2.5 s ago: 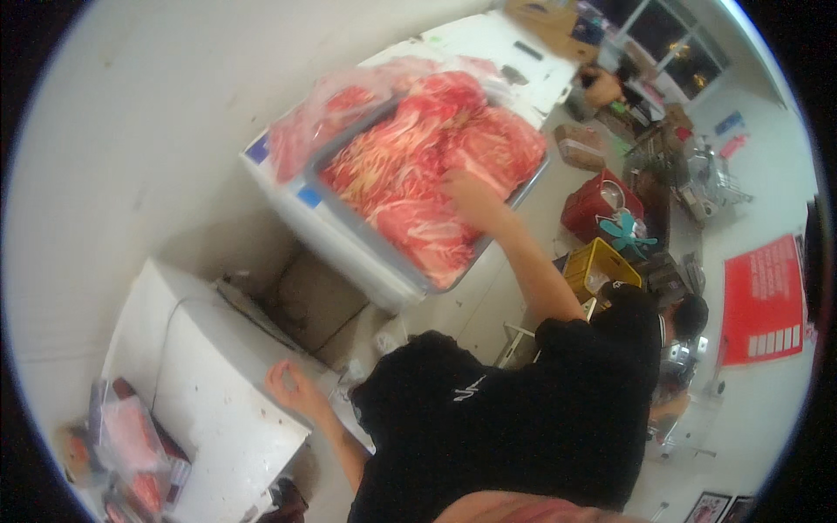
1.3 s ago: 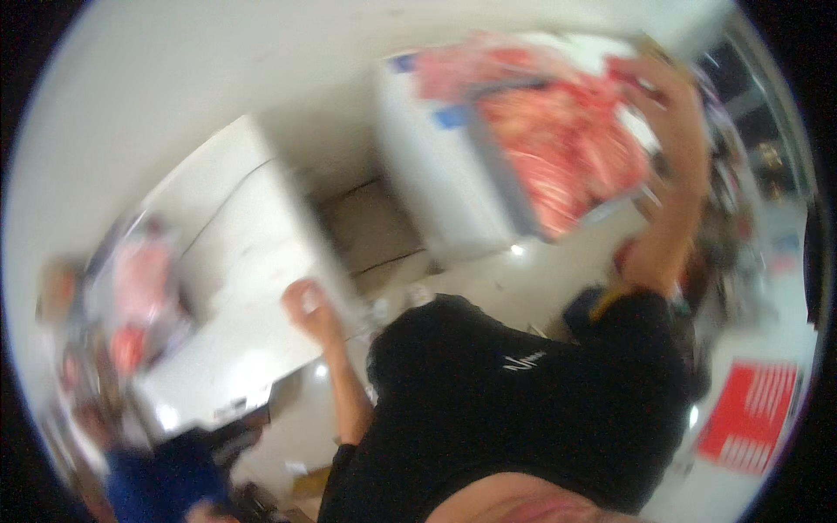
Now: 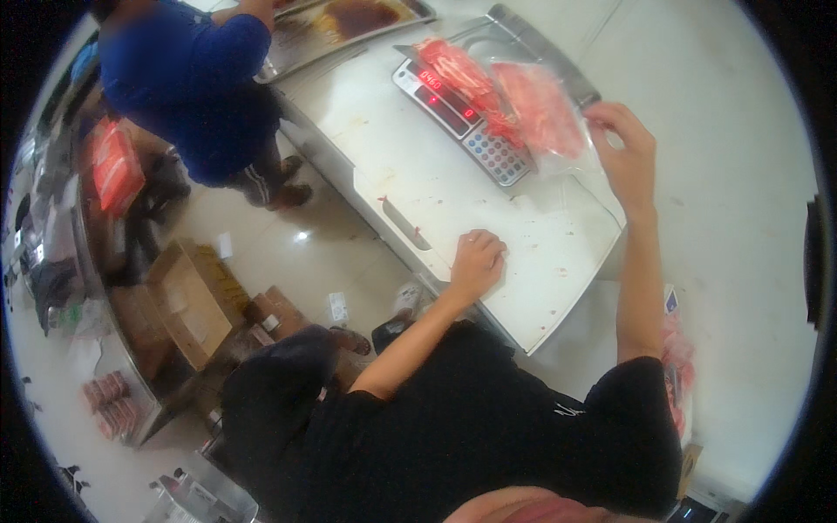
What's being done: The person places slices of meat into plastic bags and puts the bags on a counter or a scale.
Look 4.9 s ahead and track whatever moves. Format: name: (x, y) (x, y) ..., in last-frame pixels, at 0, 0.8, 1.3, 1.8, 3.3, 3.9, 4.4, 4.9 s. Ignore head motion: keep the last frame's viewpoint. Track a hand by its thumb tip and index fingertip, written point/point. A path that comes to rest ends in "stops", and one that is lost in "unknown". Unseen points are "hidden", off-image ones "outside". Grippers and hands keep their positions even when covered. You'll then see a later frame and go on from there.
small scrap of red meat: hidden hidden hidden hidden hidden hidden (624, 451) (661, 412)
left hand: (499, 255)/(502, 250) (515, 268)/(516, 264) (493, 249)/(498, 243) (524, 262)/(524, 254) (505, 237)/(494, 231) (508, 242)/(500, 236) (508, 245)/(502, 237) (497, 251)/(496, 241)
right hand: (593, 130)/(587, 114) (624, 272)/(624, 263) (608, 337)/(609, 330) (644, 388)/(647, 381) (621, 450)/(623, 445) (622, 447)/(621, 447) (626, 448)/(623, 449) (661, 404)/(658, 402)

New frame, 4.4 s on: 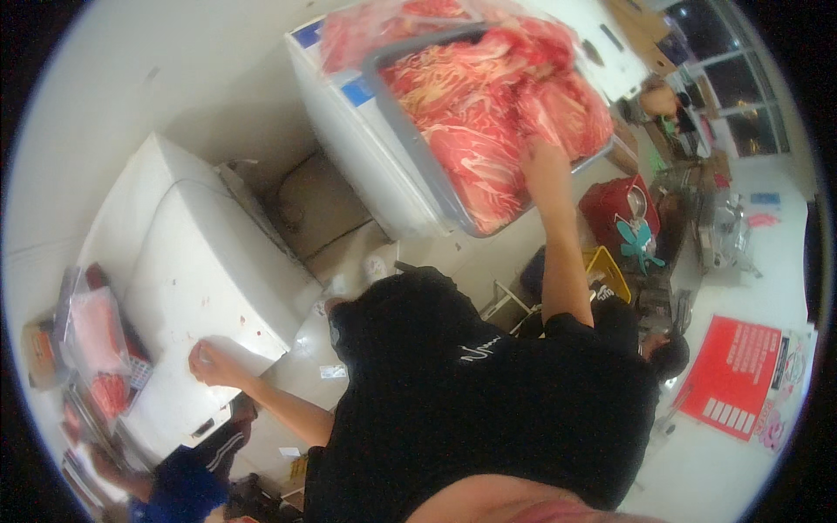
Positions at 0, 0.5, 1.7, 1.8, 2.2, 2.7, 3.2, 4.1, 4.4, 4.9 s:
clear plastic bag of sliced meat: (98, 327) (98, 327) (98, 327) (98, 327) (98, 327) (108, 323) (198, 308) (218, 324) stops
small scrap of red meat: (531, 144) (442, 108) hidden hidden hidden hidden hidden hidden hidden hidden
left hand: (202, 346)/(199, 347) (215, 342)/(206, 343) (224, 354)/(220, 352) (225, 354)/(220, 353) (228, 352)/(223, 351) (147, 322)/(144, 307) (171, 351)/(162, 328) (188, 400)/(184, 398) stops
right hand: (526, 142)/(528, 142) (419, 112)/(423, 106) (84, 345)/(77, 340) (93, 327)/(86, 321) (121, 252)/(132, 230) (113, 288)/(113, 286) (237, 240)/(233, 233) (133, 400)/(116, 380) (129, 395)/(107, 388) (136, 386)/(128, 388)

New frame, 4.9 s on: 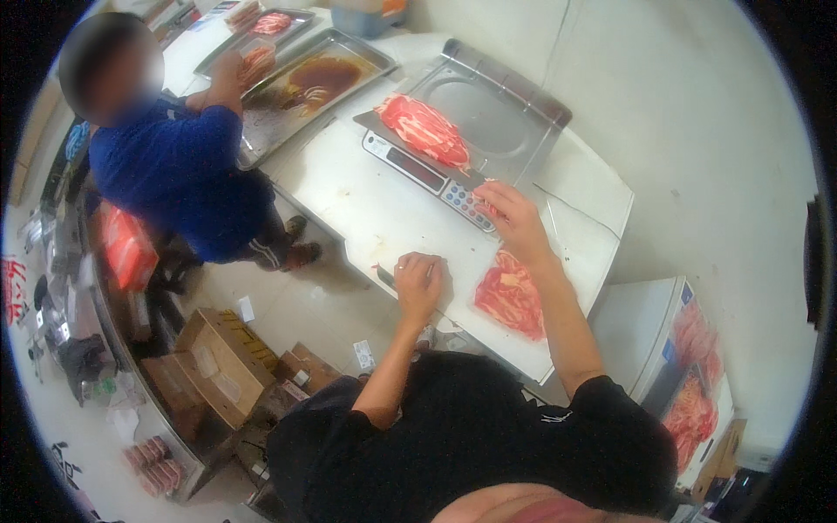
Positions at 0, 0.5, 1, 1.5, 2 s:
clear plastic bag of sliced meat: (515, 295) (515, 295) (499, 282) (517, 283) (500, 283)
small bunch of red meat slices: (487, 204) (568, 261) (602, 324) (566, 301) hidden
left hand: (437, 267)/(437, 262) (462, 274)/(462, 268) (563, 335)/(562, 332) (581, 329)/(582, 330) (570, 346)/(570, 344)
right hand: (486, 209)/(479, 194) (584, 252)/(577, 245) (614, 314)/(602, 308) (561, 310)/(551, 301) (533, 300)/(532, 273)

